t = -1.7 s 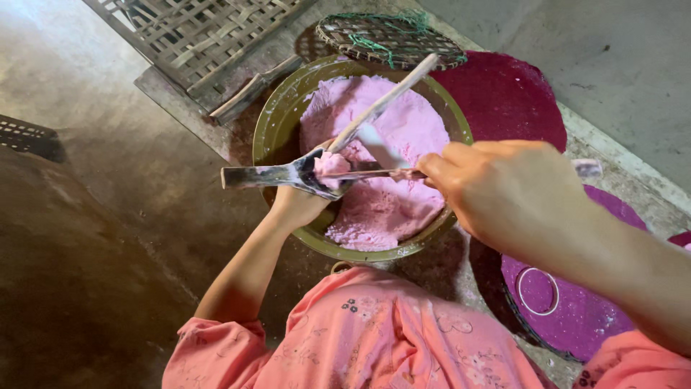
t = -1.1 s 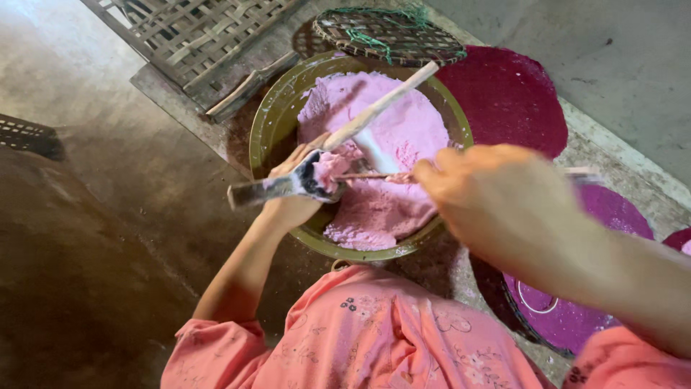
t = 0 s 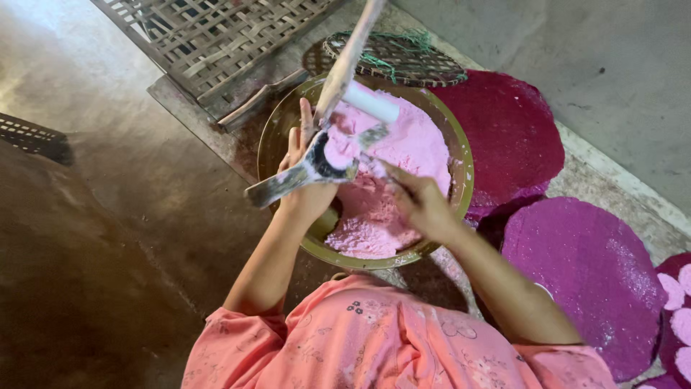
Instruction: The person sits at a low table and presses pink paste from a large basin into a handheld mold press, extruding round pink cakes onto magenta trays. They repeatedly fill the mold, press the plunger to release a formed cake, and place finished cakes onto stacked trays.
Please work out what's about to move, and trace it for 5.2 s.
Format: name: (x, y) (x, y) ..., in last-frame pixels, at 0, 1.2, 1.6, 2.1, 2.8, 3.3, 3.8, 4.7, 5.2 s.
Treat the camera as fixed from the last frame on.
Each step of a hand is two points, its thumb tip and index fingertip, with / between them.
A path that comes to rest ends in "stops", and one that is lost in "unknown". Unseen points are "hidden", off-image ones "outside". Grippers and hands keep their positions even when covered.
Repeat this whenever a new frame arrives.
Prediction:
wooden press half with brass barrel: (322, 162) (452, 299) (567, 299) (576, 353) (529, 297) (541, 298) (526, 302) (563, 299) (654, 345)
wooden press handle with white plunger: (333, 92) (561, 380) (675, 346) (659, 369) (574, 304) (582, 306) (564, 304) (616, 334) outside
narrow flat spatula: (373, 165) (350, 230) stops
thin white ring: (538, 297) (538, 297) (538, 297) (538, 297) (538, 297) (538, 297) (538, 297) (538, 297) (527, 306)
left hand: (344, 162)/(331, 135) (468, 313)/(471, 286) (612, 355)/(607, 329) (552, 269)/(600, 254) (492, 212)/(506, 213) (515, 213)/(528, 217) (498, 214)/(513, 221) (508, 259)/(513, 258) (475, 315)/(488, 311)
right hand: (394, 192)/(380, 166) (539, 378)/(587, 373) outside/(592, 338) outside/(606, 381) (616, 348)/(568, 368) (613, 346)/(592, 369) (595, 340)/(565, 366) outside/(585, 339) outside/(647, 378)

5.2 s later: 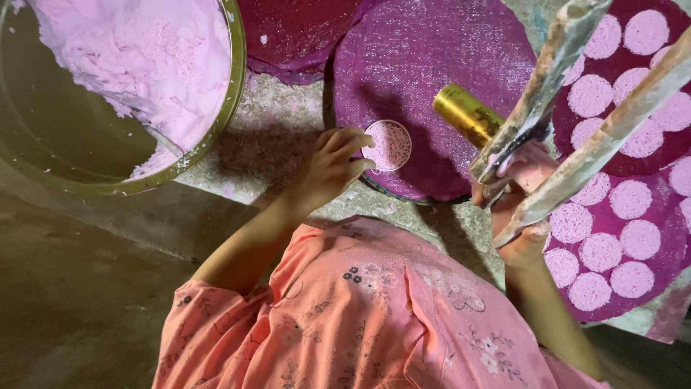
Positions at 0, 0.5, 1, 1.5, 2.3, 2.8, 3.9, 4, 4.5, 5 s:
wooden press half with brass barrel: (512, 135) (532, 142) (535, 136) (535, 133) (409, 95) (385, 97) (393, 78) (396, 74) (439, 41) (526, 84)
wooden press handle with white plunger: (588, 157) (600, 166) (602, 156) (599, 152) (447, 69) (416, 77) (416, 56) (419, 52) (476, 42) (556, 85)
thin white ring: (385, 146) (388, 146) (387, 145) (395, 133) (381, 95) stops
left hand: (360, 174)/(369, 165) (375, 164)/(372, 160) (379, 169)/(388, 102) (390, 167)/(389, 87) outside (311, 8)/(333, 31) outside outside (397, 107)/(373, 50) (393, 123)/(377, 57)
right hand: (540, 237)/(512, 174) (553, 239)/(509, 193) (550, 235)/(520, 183) (550, 230)/(523, 170) (486, 96)/(475, 141) (446, 90)/(462, 125) (441, 70)/(453, 89) (442, 69)/(455, 80) (501, 92)/(465, 85) (554, 141)/(511, 126)

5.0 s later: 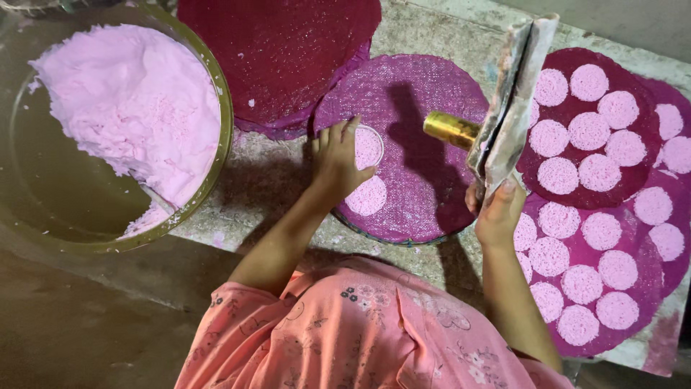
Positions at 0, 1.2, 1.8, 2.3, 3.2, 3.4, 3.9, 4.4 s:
wooden press half with brass barrel: (486, 135) (370, 297) (92, 175) (26, 175) (33, 184) (24, 177) (121, 168) (120, 154)
wooden press handle with white plunger: (512, 135) (406, 320) (220, 197) (2, 99) (13, 109) (6, 105) (144, 132) (140, 112)
narrow flat spatula: (158, 199) (158, 199) (146, 185) (138, 176) (189, 211) (153, 225) (75, 168) (67, 158)
thin white ring: (363, 147) (371, 98) stops
left hand: (374, 170)/(355, 114) (370, 322)/(405, 296) (108, 204)/(135, 189) (61, 158)/(40, 143) (68, 165)/(25, 136) (57, 157)/(8, 121) (140, 171)/(132, 137) (145, 166)/(127, 127)
right hand: (515, 185)/(479, 170) (439, 316)/(452, 260) (258, 162)/(237, 159) (199, 184)/(201, 178) (246, 217)/(230, 209) (207, 226)/(193, 213) (137, 174)/(133, 159) (133, 168)/(129, 153)

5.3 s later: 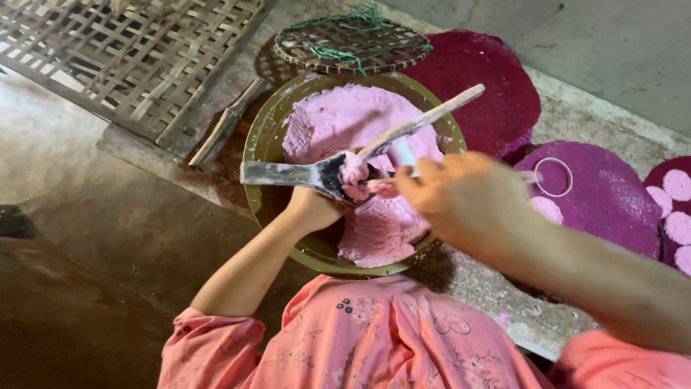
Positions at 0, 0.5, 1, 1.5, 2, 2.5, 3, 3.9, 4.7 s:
wooden press half with brass barrel: (337, 177) (334, 177) (312, 152) (311, 138) (398, 207) (488, 290) (561, 299) (566, 271) (614, 289)
wooden press handle with white plunger: (376, 147) (370, 138) (337, 82) (321, 70) (498, 149) (577, 333) (686, 336) outside outside
narrow flat spatula: (397, 183) (380, 191) (370, 173) (372, 182) (378, 204) (385, 228) stops
left hand: (363, 194)/(357, 175) (351, 196)/(353, 151) (322, 145)/(313, 111) (319, 136)/(309, 98) (398, 233)/(411, 215) (495, 300)/(495, 285) (584, 319)/(584, 311) (583, 296)/(583, 281) (643, 296)/(637, 296)
right hand: (429, 196)/(408, 173) (412, 202)/(399, 179) (386, 201)/(377, 170) (392, 205)/(384, 179) (532, 171)/(511, 112) (571, 329)/(598, 317) (652, 332)/(687, 307) outside outside

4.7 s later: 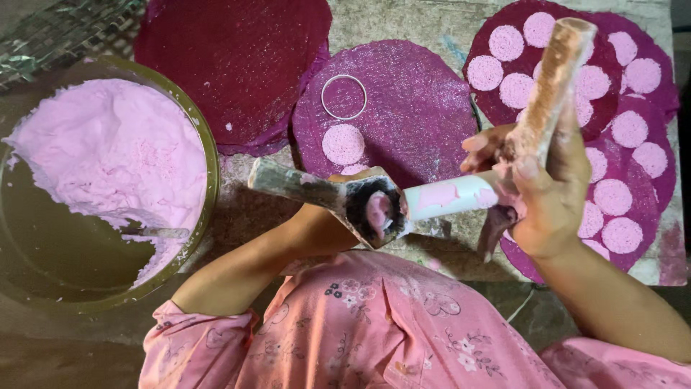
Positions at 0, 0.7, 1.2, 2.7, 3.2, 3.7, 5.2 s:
wooden press half with brass barrel: (369, 210) (378, 205) (361, 187) (358, 168) (371, 197) (380, 148) (363, 196)
wooden press handle with white plunger: (524, 157) (586, 202) (485, 200) (542, 176) (432, 211) (458, 144) (410, 159)
left hand: (393, 207)/(398, 207) (397, 216)/(399, 201) (384, 199)/(377, 170) (378, 168)/(357, 141) (382, 202)/(377, 177) (384, 171)/(401, 143) (278, 120)/(325, 72)
right hand: (521, 160)/(543, 98) (574, 225)/(665, 173) (485, 216)/(514, 171) (502, 203)/(591, 178) (433, 220)/(454, 189) (444, 233)/(413, 161) (460, 190)/(424, 204)

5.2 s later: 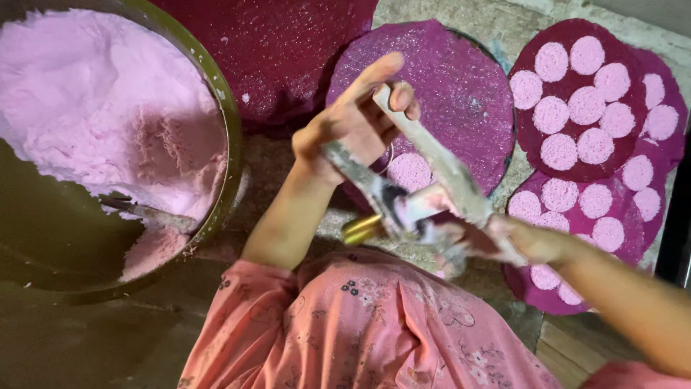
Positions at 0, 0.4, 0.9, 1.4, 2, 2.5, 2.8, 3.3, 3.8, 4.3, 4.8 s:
wooden press half with brass barrel: (394, 211) (398, 153) (383, 152) (360, 131) (380, 130) (413, 108) (476, 107) (485, 109) (378, 89) (386, 84) (373, 94)
wooden press handle with white plunger: (453, 182) (442, 125) (417, 130) (396, 122) (414, 117) (466, 116) (523, 116) (530, 117) (406, 64) (408, 65) (393, 74)
thin white ring: (375, 155) (375, 155) (375, 155) (375, 155) (375, 155) (375, 155) (370, 150) (371, 101) stops
left hand: (331, 122)/(396, 76) (319, 63)/(336, 57) (315, 59)/(326, 66) (295, 25)/(310, 39) (319, 28)/(337, 37) (362, 140)/(359, 91) (370, 180)/(365, 108) (383, 113)/(363, 45) outside/(318, 8) outside/(328, 14) outside/(318, 18)
right hand: (489, 217)/(439, 217) (489, 157)/(459, 160) (452, 158)/(445, 199) (428, 158)/(415, 171) (442, 148)/(431, 174) (485, 176)/(439, 143) (520, 178)/(480, 123) (531, 178)/(493, 130) (440, 84)/(447, 127) (436, 85)/(455, 108) (423, 89)/(425, 115)

